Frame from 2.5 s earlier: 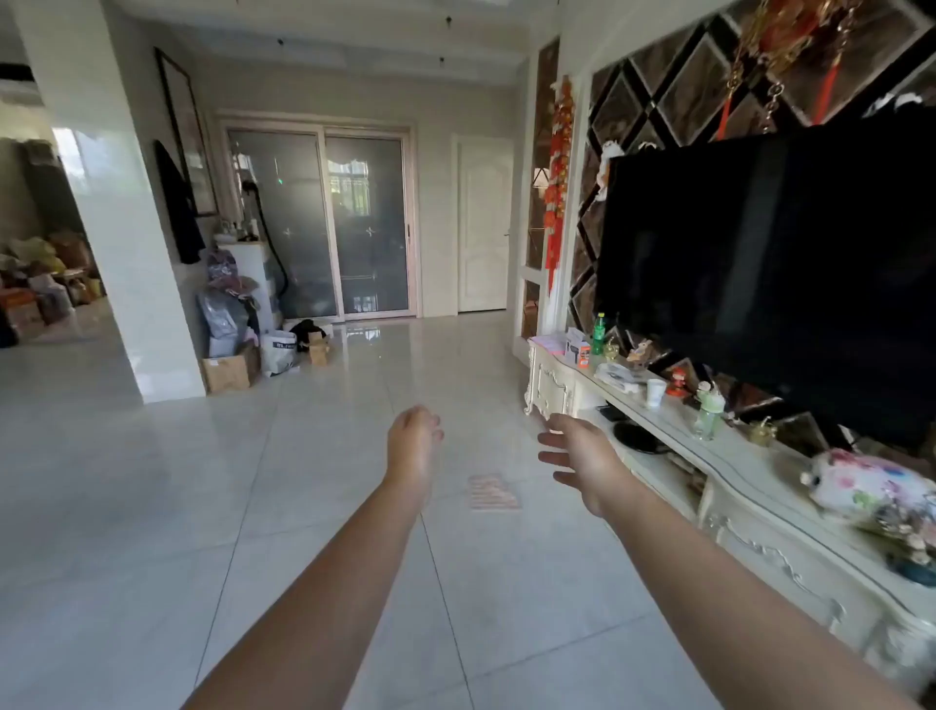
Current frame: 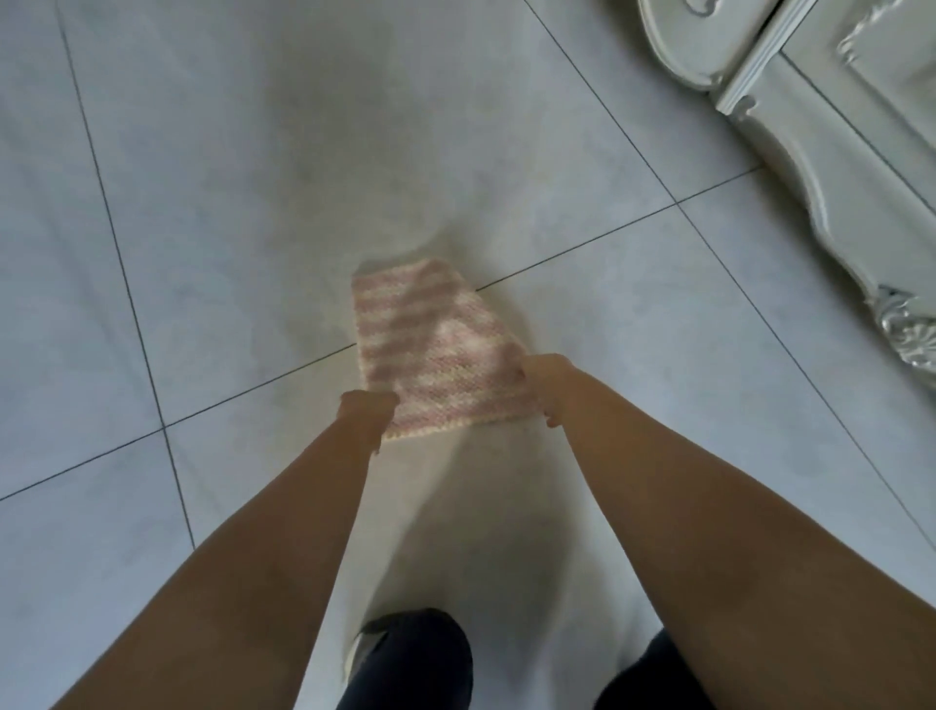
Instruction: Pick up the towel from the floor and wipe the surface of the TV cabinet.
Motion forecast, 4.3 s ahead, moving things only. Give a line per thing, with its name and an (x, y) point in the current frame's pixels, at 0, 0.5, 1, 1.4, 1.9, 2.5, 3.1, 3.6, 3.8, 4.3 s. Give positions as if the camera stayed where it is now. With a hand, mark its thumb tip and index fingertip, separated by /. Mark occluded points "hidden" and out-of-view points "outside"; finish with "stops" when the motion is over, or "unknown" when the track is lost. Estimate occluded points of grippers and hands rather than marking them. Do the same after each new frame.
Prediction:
pink striped towel: (436, 353) (431, 354) (403, 320) (374, 285) (400, 223) hidden hidden hidden hidden hidden
left hand: (397, 402)/(382, 413) (390, 418)/(380, 420) (331, 329)/(336, 322) (335, 224)/(330, 210) (306, 148)/(320, 108) unknown
right hand: (514, 355)/(536, 376) (509, 378)/(509, 384) (494, 344)/(490, 348) (415, 330)/(419, 386) (452, 254)/(422, 301) unknown

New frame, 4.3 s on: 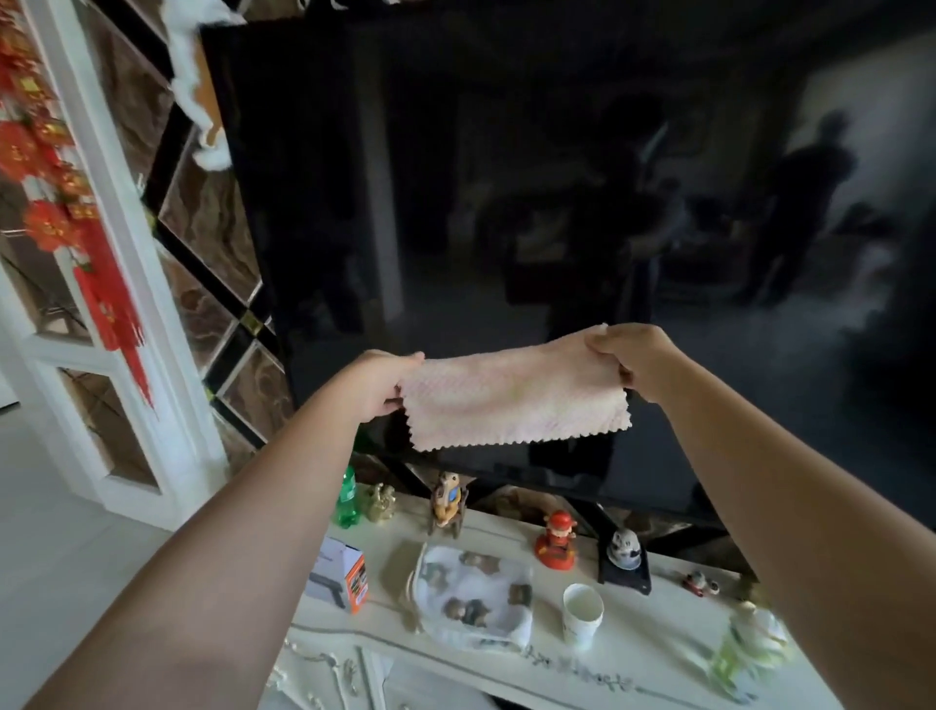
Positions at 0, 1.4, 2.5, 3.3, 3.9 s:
pink striped towel: (515, 394) (481, 461) (510, 462) (510, 469) (665, 543)
left hand: (422, 361)/(420, 371) (474, 433)/(477, 433) (500, 432)/(504, 432) (510, 446)/(501, 456) (645, 523)/(630, 523)
right hand: (582, 336)/(591, 339) (517, 400)/(529, 415) (534, 440)/(540, 459) (531, 457)/(536, 481) (676, 537)/(692, 557)

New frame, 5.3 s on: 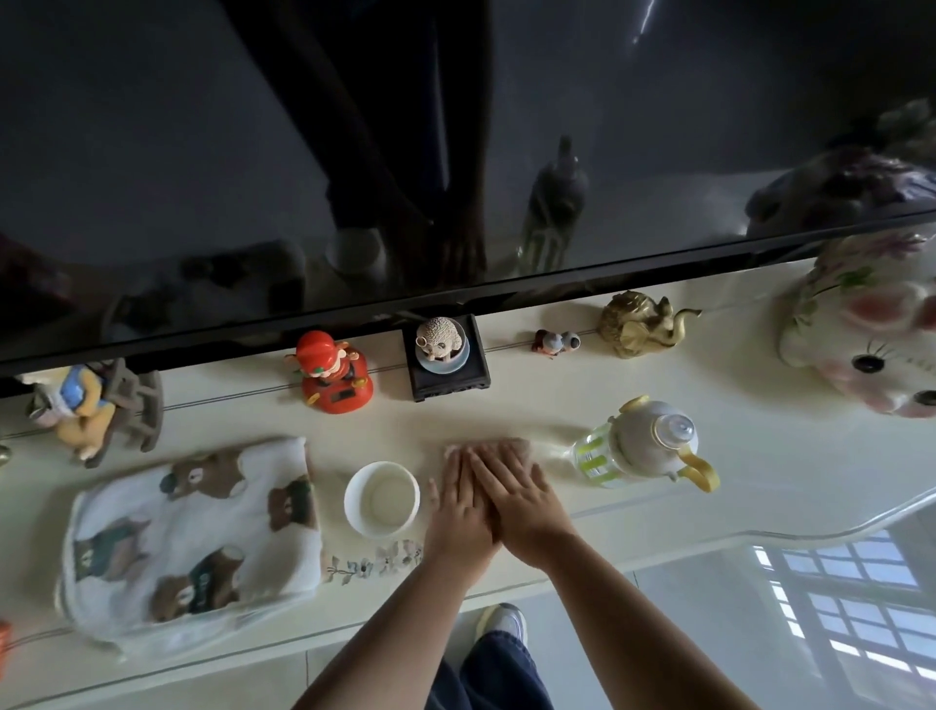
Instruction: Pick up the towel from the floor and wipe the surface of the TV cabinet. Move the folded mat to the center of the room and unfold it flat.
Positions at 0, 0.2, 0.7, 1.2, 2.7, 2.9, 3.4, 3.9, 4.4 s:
pink striped towel: (487, 471) (483, 468) (486, 476) (521, 545) hidden hidden hidden hidden hidden
left hand: (500, 524)/(477, 501) (510, 547)/(469, 484) (504, 510)/(452, 451) (574, 384)/(586, 391) outside outside outside outside outside
right hand: (490, 495)/(473, 447) (488, 498)/(481, 447) (498, 486)/(520, 428) (639, 406)/(603, 376) outside outside outside outside outside

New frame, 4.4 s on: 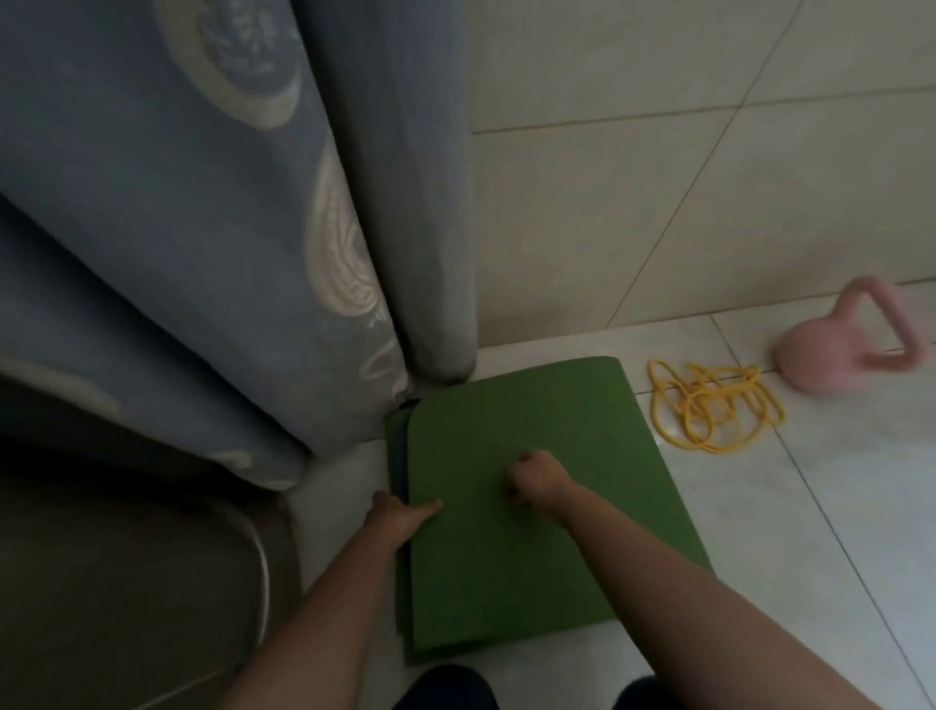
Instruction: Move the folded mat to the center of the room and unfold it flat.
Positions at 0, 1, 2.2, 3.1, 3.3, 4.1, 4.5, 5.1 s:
green foldable exercise mat: (534, 505) (578, 483) hidden hidden hidden hidden hidden hidden
left hand: (448, 499)/(392, 499) (514, 482)/(507, 484) unknown
right hand: (514, 470)/(506, 477) (520, 465)/(544, 468) unknown

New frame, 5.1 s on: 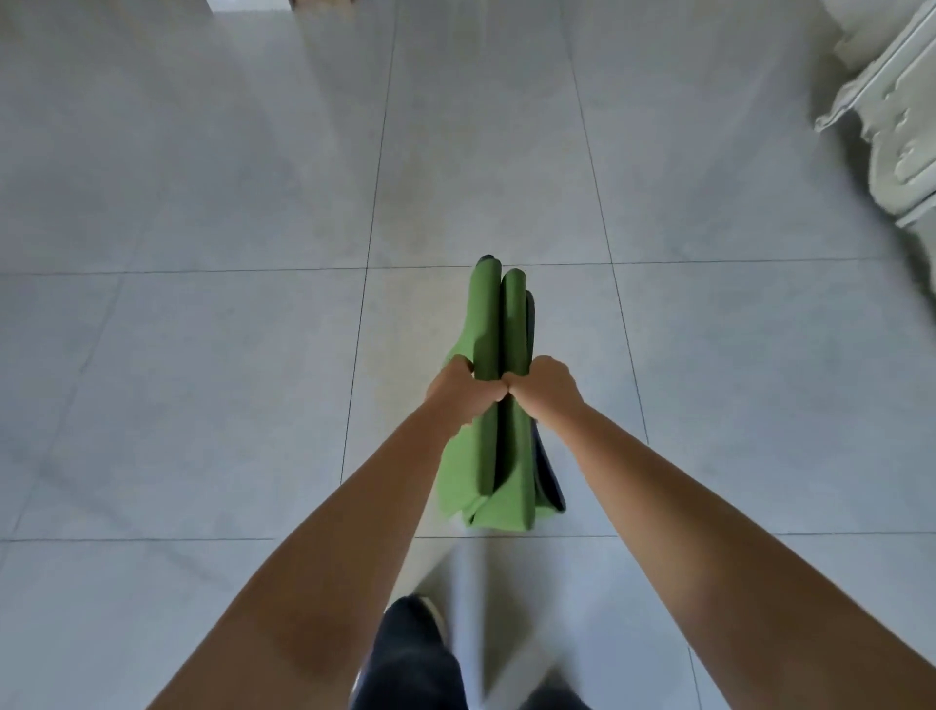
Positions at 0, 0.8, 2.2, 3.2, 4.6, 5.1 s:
green foldable exercise mat: (497, 410) (485, 441) (546, 452) (582, 451) (564, 461) (510, 454)
left hand: (503, 384)/(476, 373) (496, 436)/(467, 434) (543, 459)/(499, 413) (602, 470)/(579, 427) (492, 463)/(460, 444) (429, 474)/(403, 450)
right hand: (509, 381)/(528, 386) (492, 434)/(502, 453) (656, 459)/(650, 432) (724, 478)/(716, 450) (464, 438)/(476, 440) (416, 454)/(410, 460)

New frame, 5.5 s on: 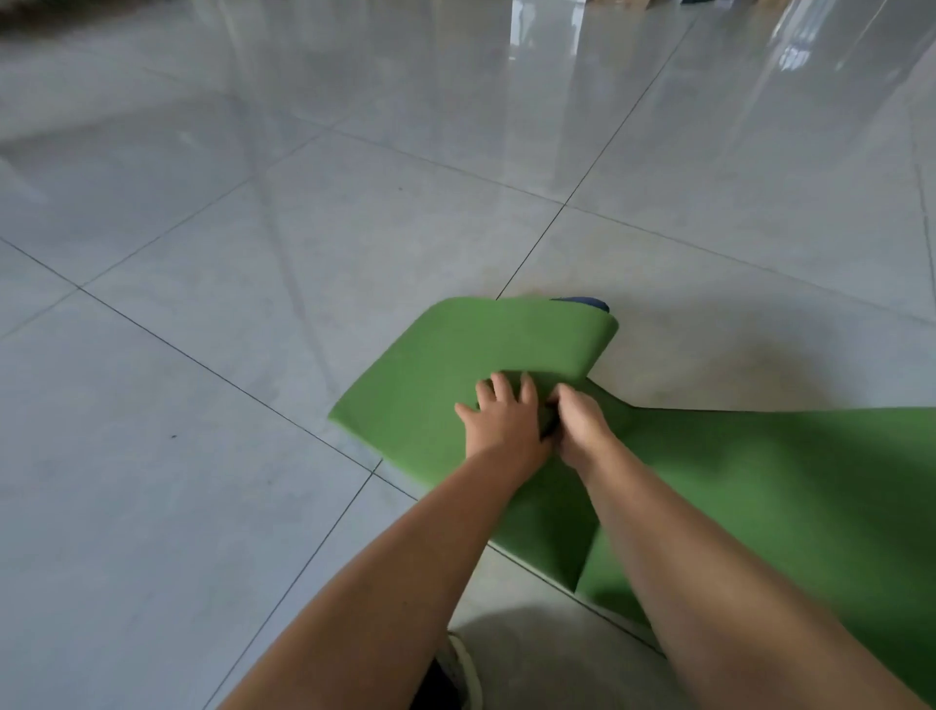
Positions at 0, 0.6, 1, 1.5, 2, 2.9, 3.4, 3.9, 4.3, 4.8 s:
green foldable exercise mat: (614, 490) (593, 481) (591, 467) (606, 487) (606, 487) (694, 514) (691, 503) (732, 533) (751, 546) (733, 548)
left hand: (552, 427)/(523, 369) (407, 421)/(366, 434) (343, 391)/(325, 417) (377, 414)/(332, 408) (599, 461)/(573, 422) outside outside outside outside outside
right hand: (549, 401)/(541, 399) (503, 405)/(504, 405) (470, 380)/(477, 386) (441, 409)/(438, 394) (623, 438)/(614, 442) outside outside outside outside outside

